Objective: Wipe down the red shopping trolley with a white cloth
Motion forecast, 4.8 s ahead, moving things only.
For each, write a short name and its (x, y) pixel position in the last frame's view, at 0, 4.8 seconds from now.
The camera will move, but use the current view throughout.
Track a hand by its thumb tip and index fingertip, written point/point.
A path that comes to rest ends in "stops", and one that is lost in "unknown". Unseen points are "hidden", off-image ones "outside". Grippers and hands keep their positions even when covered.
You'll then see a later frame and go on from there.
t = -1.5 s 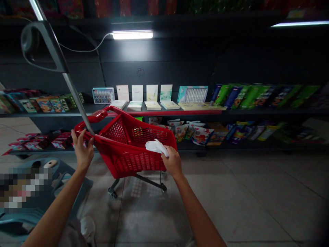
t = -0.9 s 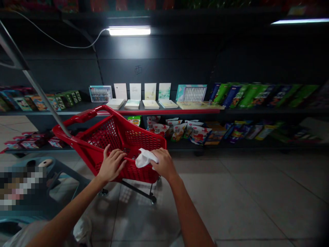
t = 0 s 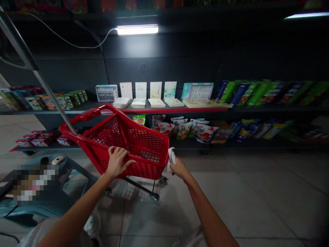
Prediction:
left hand: (132, 158)/(130, 155) (142, 156)/(140, 157)

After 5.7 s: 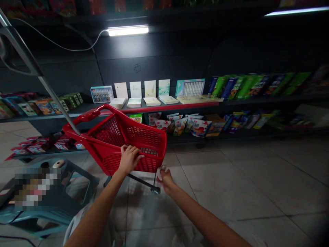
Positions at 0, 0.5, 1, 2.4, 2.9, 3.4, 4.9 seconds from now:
red shopping trolley: (122, 142) (127, 145) (134, 147) (141, 144) (138, 144) (139, 141) hidden
white cloth: (169, 152) (172, 144) (169, 141) (162, 145) (159, 136) (155, 116) (141, 114)
left hand: (142, 154)/(142, 154) (142, 157)/(141, 160) (136, 159)/(130, 168) (129, 148)/(129, 142) (134, 154)/(135, 150) (154, 174)/(151, 172) unknown

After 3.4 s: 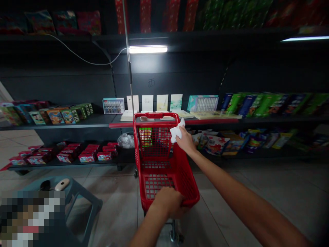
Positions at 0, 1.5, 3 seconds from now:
white cloth: (177, 132) (158, 128) (160, 132)
right hand: (178, 136)/(178, 126) (156, 136)/(160, 128) (164, 134)/(164, 130)

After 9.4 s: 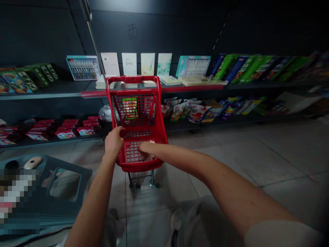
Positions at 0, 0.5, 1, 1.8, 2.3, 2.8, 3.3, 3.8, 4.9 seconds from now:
red shopping trolley: (137, 127) (136, 127) (137, 130) (134, 134) (142, 136) (161, 133) (165, 130) (167, 128) (178, 123)
white cloth: hidden (144, 157) (151, 133) (146, 144) (148, 153) (138, 160) (165, 126) (169, 131) (152, 136)
left hand: (118, 136)/(125, 129) (120, 137)/(124, 131) (123, 139)/(126, 135) (160, 169)/(155, 170) (150, 183)/(145, 187) (140, 172)/(135, 174) (131, 160)/(129, 156) (132, 156)/(130, 147) (144, 138)/(140, 130)

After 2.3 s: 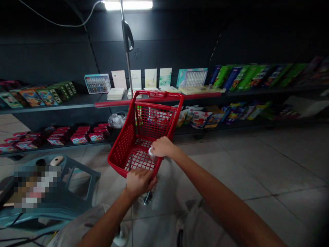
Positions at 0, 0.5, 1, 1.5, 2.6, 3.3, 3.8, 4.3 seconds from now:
red shopping trolley: (147, 137) (162, 135) (166, 132) (168, 130) (175, 126) stops
white cloth: (152, 152) (143, 158) (166, 129) (170, 134) (155, 137) (155, 136) (151, 129) (152, 123)
left hand: (154, 177)/(150, 181) (145, 167)/(141, 169) (137, 157)/(136, 155) (138, 154)/(136, 147) (148, 139)/(145, 132) (140, 124)/(138, 126) (149, 125)/(145, 124) (142, 118)/(149, 111)
right hand: (151, 148)/(156, 149) (151, 159)/(148, 160) (172, 127)/(169, 129) (173, 132)/(174, 128) (155, 128)/(153, 128) (156, 120)/(154, 119) (149, 117)/(152, 113) (150, 121)/(148, 118)

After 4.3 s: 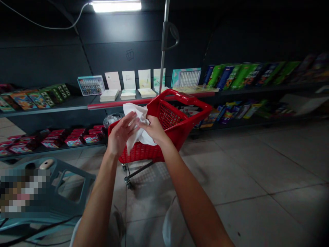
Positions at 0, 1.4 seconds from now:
white cloth: (137, 125) (135, 141)
left hand: (123, 120)/(133, 113) (123, 150)/(126, 146)
right hand: (134, 122)/(134, 119) (130, 150)/(125, 142)

